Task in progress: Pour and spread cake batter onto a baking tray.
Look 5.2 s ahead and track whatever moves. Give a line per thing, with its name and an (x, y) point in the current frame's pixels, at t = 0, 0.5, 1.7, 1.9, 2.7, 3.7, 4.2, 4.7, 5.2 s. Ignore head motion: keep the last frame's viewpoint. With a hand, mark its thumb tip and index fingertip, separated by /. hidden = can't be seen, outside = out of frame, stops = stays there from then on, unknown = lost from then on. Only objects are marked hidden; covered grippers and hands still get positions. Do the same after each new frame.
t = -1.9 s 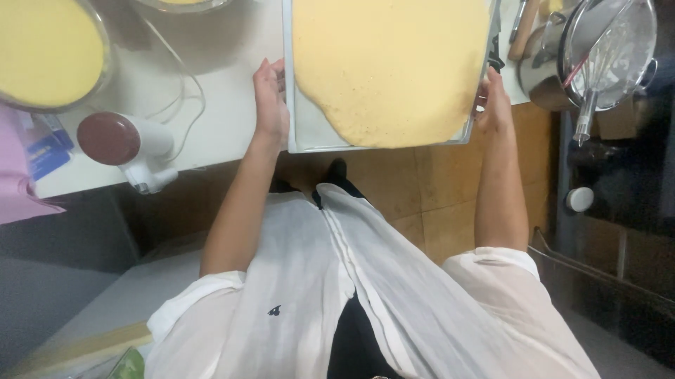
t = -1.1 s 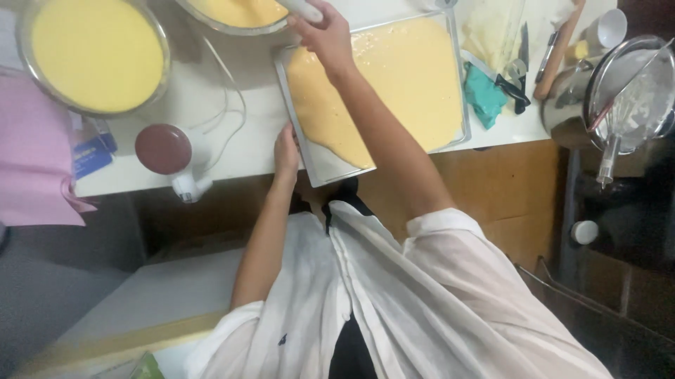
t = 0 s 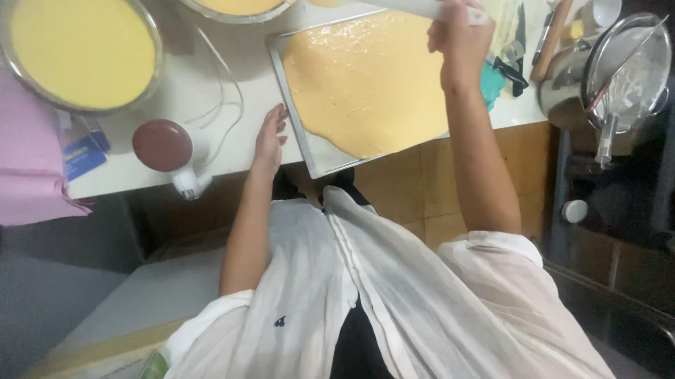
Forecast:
white silicone spatula: (399, 5) (367, 97) (338, 96) (337, 109) (393, 159) (407, 139) (370, 192) (389, 175) (393, 180)
right hand: outside/(442, 10) (390, 122)/(387, 109) (360, 130)/(353, 115) (365, 140)/(352, 127) (419, 198)/(407, 181) (416, 180)/(413, 161) (390, 227)/(383, 211) (405, 216)/(401, 196) (412, 207)/(414, 196)

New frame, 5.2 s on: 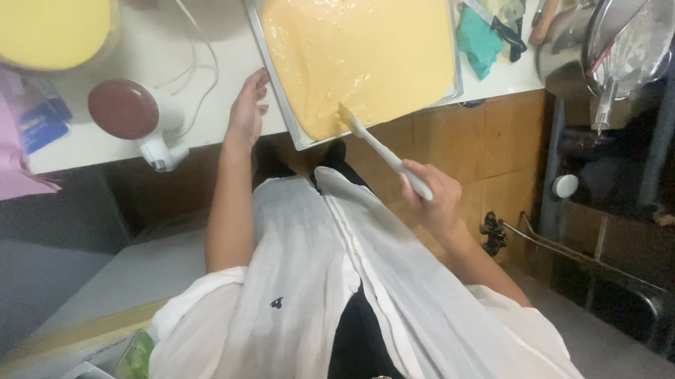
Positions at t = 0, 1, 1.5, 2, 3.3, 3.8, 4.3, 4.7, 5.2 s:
white silicone spatula: (380, 148) (353, 97) (303, 45) (458, 22) (408, 71) (401, 52) (394, 32) (379, 68) (400, 28)
left hand: (251, 77)/(265, 69) (257, 81)/(269, 74) (257, 83)/(269, 74) (256, 87)/(270, 79) outside outside outside outside outside
right hand: (399, 177)/(402, 165) (381, 126)/(377, 110) (333, 83)/(323, 69) (499, 29)/(498, 21) (462, 129)/(450, 117) outside (433, 76)/(431, 56) (421, 108)/(417, 88) (434, 76)/(433, 57)

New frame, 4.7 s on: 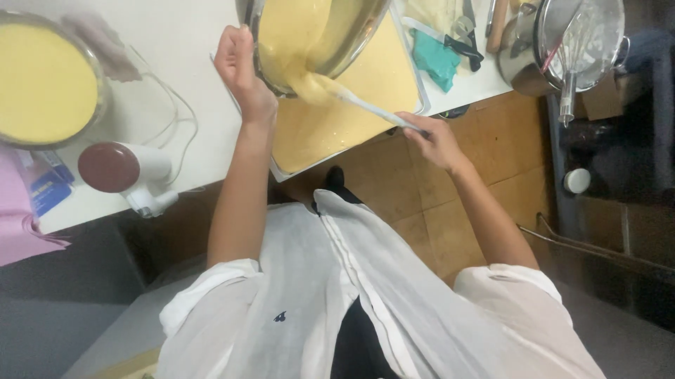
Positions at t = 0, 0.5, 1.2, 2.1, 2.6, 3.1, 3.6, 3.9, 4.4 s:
white silicone spatula: (361, 103) (375, 67) (404, 73) (365, 108) (373, 93) (371, 93) (379, 102) (389, 69) (384, 108)
steel mixing bowl of orange-yellow batter: (316, 29) (331, 28) (323, 26) (298, 18) (284, 17) (282, 14) (283, 15) (300, 16) (294, 9)
left hand: (244, 31)/(249, 59) (245, 32)/(252, 59) (253, 29)/(257, 57) (226, 17)/(233, 50) (242, 34)/(256, 60) (220, 37)/(235, 22) (217, 41)/(236, 34) (235, 39)/(252, 44) (232, 28)/(253, 36)
right hand: (405, 133)/(398, 116) (412, 104)/(409, 87) (440, 119)/(439, 100) (411, 143)/(406, 126) (409, 131)/(407, 114) (407, 141)/(407, 121) (423, 140)/(416, 122) (424, 104)/(422, 90) (422, 145)/(418, 130)

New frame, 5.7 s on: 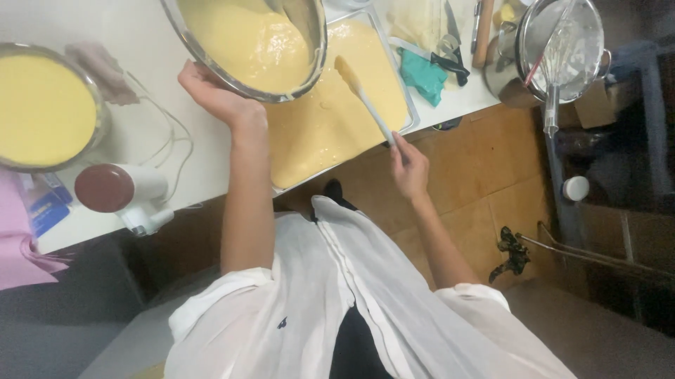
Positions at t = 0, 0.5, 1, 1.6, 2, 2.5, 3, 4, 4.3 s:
white silicone spatula: (370, 107) (368, 103) (379, 105) (378, 101) (359, 95) (370, 106) (372, 114) (236, 59) (209, 32)
steel mixing bowl of orange-yellow batter: (248, 32) (287, 28) (275, 28) (276, 30) (289, 35) (259, 30) (192, 32) outside outside
left hand: (187, 64)/(207, 53) (212, 41)/(236, 55) (206, 52)/(233, 61) (199, 55)/(227, 74) (215, 51)/(238, 72) (187, 58)/(214, 72) (134, 87)/(161, 61) (140, 87)/(154, 55) (120, 67)/(130, 35)
right hand: (396, 146)/(397, 130) (408, 126)/(402, 112) (415, 140)/(411, 124) (421, 138)/(412, 121) (405, 114)/(395, 108) (402, 147)/(390, 139) (399, 154)/(400, 138) (289, 85)/(279, 73) (405, 90)/(402, 89)

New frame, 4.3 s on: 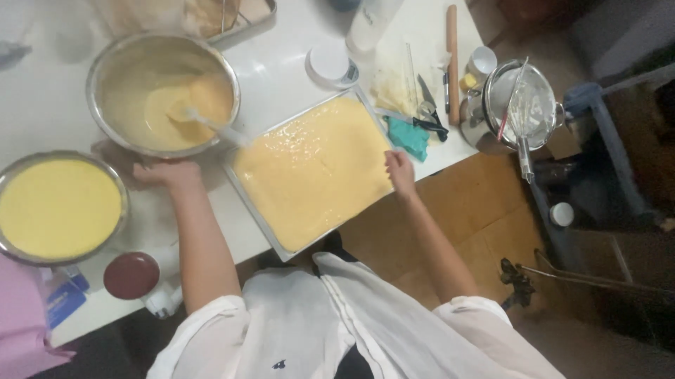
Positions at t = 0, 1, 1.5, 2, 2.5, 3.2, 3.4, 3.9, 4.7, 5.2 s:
white silicone spatula: (211, 124) (222, 83) (362, 131) (306, 131) (268, 131) (263, 124) (263, 127) (269, 137) (274, 144) (272, 143)
steel mixing bowl of orange-yellow batter: (163, 96) (171, 121) stops
left hand: (133, 161)/(142, 134) (230, 204)/(227, 201) (236, 207)/(224, 202) (238, 205)/(224, 199) stops
right hand: (386, 155)/(384, 154) (229, 80)/(228, 73) (362, 118)/(366, 124) (298, 126)/(297, 124) (255, 128)/(253, 125) (251, 122)/(248, 119) (252, 127)/(248, 125) (264, 140)/(263, 134) (261, 151)/(265, 145) (258, 147)/(264, 143)

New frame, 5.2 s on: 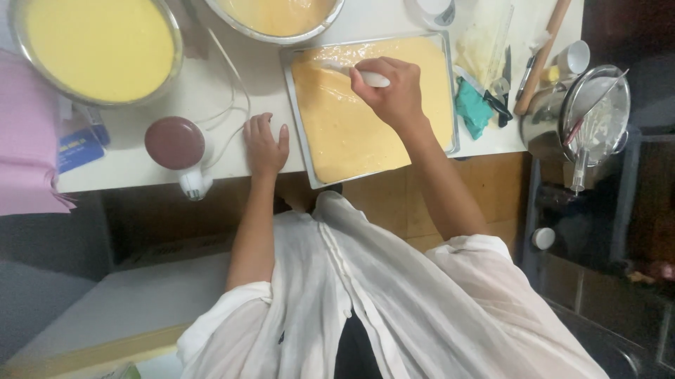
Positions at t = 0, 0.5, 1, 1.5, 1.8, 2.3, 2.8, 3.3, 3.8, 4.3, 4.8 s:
white silicone spatula: (349, 72) (421, 86) (448, 87) (506, 73) (455, 84) (471, 60) (430, 59) (469, 49) (490, 43) (481, 44) (484, 31)
right hand: (351, 72)/(359, 70) (437, 78)/(439, 81) (476, 71)/(469, 84) (543, 61)/(535, 70) (489, 75)/(481, 82) (499, 46)/(489, 60) (467, 41)/(454, 61) (508, 28)/(492, 53) (535, 30)/(517, 52) (523, 23)/(509, 45) (530, 30)/(524, 40)

